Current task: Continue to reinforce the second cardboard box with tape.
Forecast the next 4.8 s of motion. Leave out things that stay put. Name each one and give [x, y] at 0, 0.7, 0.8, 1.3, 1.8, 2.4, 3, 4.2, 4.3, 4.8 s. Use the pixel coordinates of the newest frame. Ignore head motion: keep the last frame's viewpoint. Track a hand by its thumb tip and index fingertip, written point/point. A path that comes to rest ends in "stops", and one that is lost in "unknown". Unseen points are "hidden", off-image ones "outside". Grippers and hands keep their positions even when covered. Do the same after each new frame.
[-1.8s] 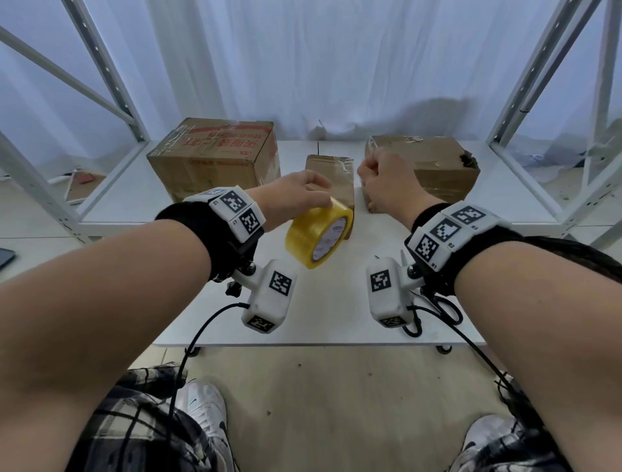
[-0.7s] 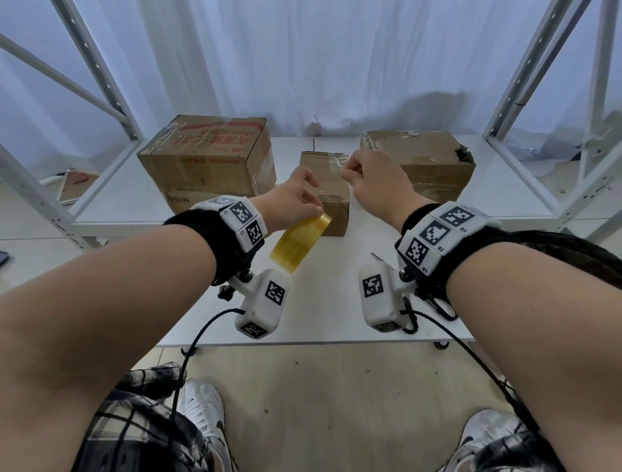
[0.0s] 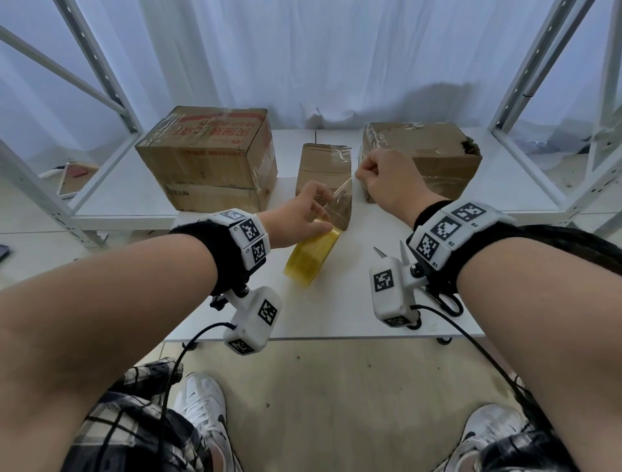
yellow tape roll: [312, 254] [314, 252] [315, 253] [319, 257] [323, 260] [319, 267] [307, 263] [318, 254] stops
black-handled scissors: [409, 278] [409, 278] [409, 278] [409, 278] [409, 278] [409, 278] [399, 279] [396, 242] stops
left hand: [333, 225]/[331, 200] [337, 225]/[333, 202] [339, 225]/[340, 207] [340, 231]/[359, 203] [345, 236]/[364, 205] [335, 241]/[358, 207] [323, 217]/[338, 194] [326, 222]/[343, 187] [323, 221]/[338, 186] [321, 221]/[336, 186]
right hand: [358, 169]/[358, 174] [364, 171]/[364, 177] [365, 172]/[365, 177] [369, 174]/[369, 179] [372, 186]/[372, 185] [401, 224]/[408, 209] [401, 299]/[404, 261] [381, 252]/[386, 250] stops

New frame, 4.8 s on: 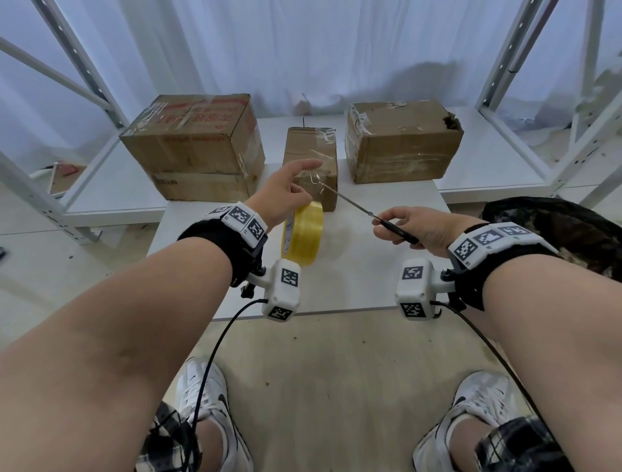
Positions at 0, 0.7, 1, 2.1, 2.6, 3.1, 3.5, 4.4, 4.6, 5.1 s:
yellow tape roll: [302, 234] [305, 235] [306, 236] [307, 236] [307, 236] [309, 241] [307, 241] [291, 250] stops
black-handled scissors: [375, 217] [371, 222] [366, 221] [375, 215] [379, 217] [386, 216] [403, 238] [388, 233] stops
strip of clear tape: hidden hidden hidden hidden hidden hidden [327, 169] [319, 192] [318, 190] [325, 185]
left hand: [307, 201]/[320, 166] [314, 202]/[324, 164] [317, 206]/[332, 168] [318, 206]/[336, 171] [319, 205]/[336, 168] [327, 211]/[337, 162] [322, 210]/[333, 159] [322, 216]/[330, 174] stops
right hand: [368, 231]/[371, 226] [363, 235]/[365, 232] [362, 236]/[360, 230] [375, 236]/[369, 220] [377, 239]/[373, 224] [378, 244]/[379, 222] [400, 259]/[415, 250] [316, 178]/[330, 154] [321, 173]/[333, 156] [338, 174]/[335, 176]

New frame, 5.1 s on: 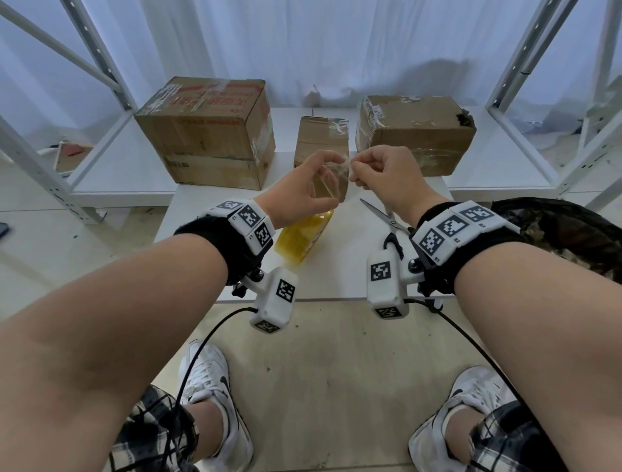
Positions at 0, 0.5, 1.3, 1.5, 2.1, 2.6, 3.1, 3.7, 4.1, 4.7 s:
yellow tape roll: [303, 235] [302, 238] [288, 220] [274, 220] stops
strip of clear tape: [339, 173] [340, 172] [350, 180] [349, 177] [333, 148] [333, 144] [329, 150] [330, 166] [331, 168] [338, 140]
left hand: [337, 202]/[342, 162] [338, 209]/[342, 155] [275, 223]/[285, 176] [255, 224]/[265, 186] [329, 111]/[324, 135] [324, 146]/[320, 152] [316, 141]/[315, 138] [323, 163]/[322, 163] [326, 166]/[322, 161] [345, 122]/[327, 125]
right hand: [353, 163]/[349, 165] [351, 164]/[354, 165] [366, 164]/[367, 163] [359, 160]/[363, 156] [340, 142]/[351, 140] [341, 128]/[353, 132] [341, 149]/[348, 108] [338, 166]/[353, 109] [341, 166]/[349, 112] [341, 126]/[354, 119]

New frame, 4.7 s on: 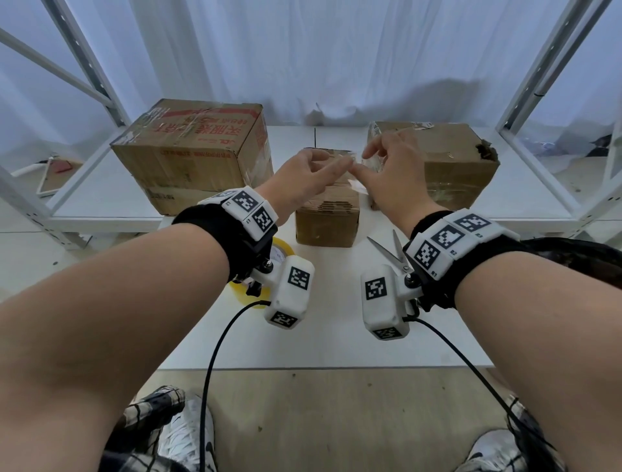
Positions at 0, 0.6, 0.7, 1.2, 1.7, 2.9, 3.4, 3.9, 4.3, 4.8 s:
yellow tape roll: [262, 272] [262, 272] [262, 272] [262, 272] [262, 272] [262, 272] [262, 272] [262, 272] [262, 272] [278, 257]
strip of clear tape: [344, 178] [337, 182] [337, 188] [334, 198] [338, 201] hidden [331, 202] [330, 205] [325, 206] [325, 206]
left hand: [353, 159]/[331, 159] [324, 179]/[322, 181] [324, 183]/[321, 187] [320, 182]/[317, 190] [325, 192]/[313, 203] [334, 208]/[342, 192] [333, 205]/[335, 197] [309, 211]/[314, 202] [299, 218]/[281, 217] [294, 242]/[285, 246]
right hand: [348, 162]/[363, 155] [346, 169]/[356, 176] [348, 179]/[356, 187] [348, 196]/[356, 205] [351, 196]/[357, 207] [333, 219]/[337, 189] [342, 201]/[344, 189] [350, 210]/[346, 196] [354, 217]/[342, 181] [323, 206]/[324, 197]

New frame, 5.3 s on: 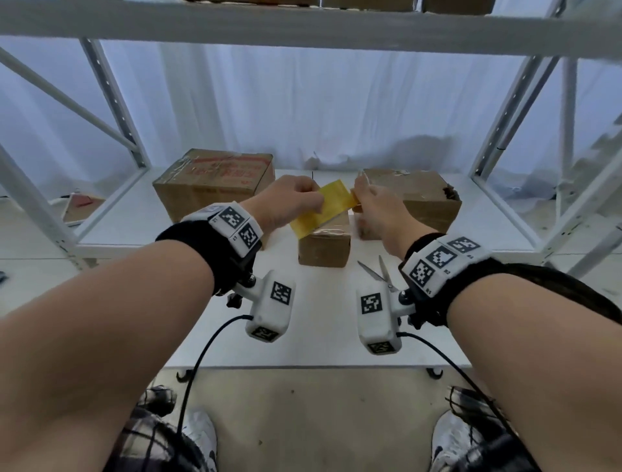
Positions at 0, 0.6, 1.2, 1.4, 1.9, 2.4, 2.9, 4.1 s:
yellow tape roll: [322, 208] [314, 217] [330, 219] [335, 216] [324, 213] [335, 221] [325, 227] [315, 244]
left hand: [325, 207]/[322, 210] [331, 199]/[326, 206] [330, 172]/[327, 194] [345, 215]/[338, 177] [306, 196]/[301, 179] [345, 222]/[335, 220] [342, 208]/[336, 216] [332, 215]/[334, 195]
right hand: [356, 176]/[355, 203] [342, 195]/[329, 191] [341, 184]/[339, 200] [349, 177]/[342, 200] [338, 190]/[345, 190] [361, 172]/[349, 194] [349, 198]/[348, 202] [352, 202]/[361, 206]

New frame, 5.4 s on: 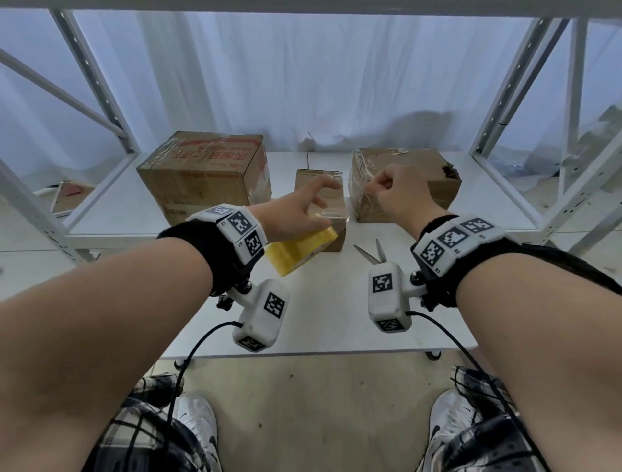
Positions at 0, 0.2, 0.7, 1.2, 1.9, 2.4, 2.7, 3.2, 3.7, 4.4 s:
yellow tape roll: [300, 246] [304, 253] [325, 233] [303, 244] [308, 253] [308, 254] [309, 265] [322, 289] [321, 291] [316, 282]
left hand: [332, 222]/[337, 187] [332, 235]/[313, 202] [338, 232]/[345, 198] [331, 219]/[342, 185] [344, 216]/[355, 205] [345, 220]/[354, 210] [346, 237]/[353, 224] [342, 256]/[359, 250] [358, 262]/[362, 248] [349, 256]/[361, 239]
right hand: [368, 182]/[370, 188] [364, 183]/[367, 189] [369, 191]/[373, 197] [352, 178]/[356, 182] [352, 179]/[354, 185] [357, 189]/[360, 195] [361, 212]/[362, 215] [372, 233]/[373, 231] [368, 237]/[374, 243] [366, 218]/[364, 222]

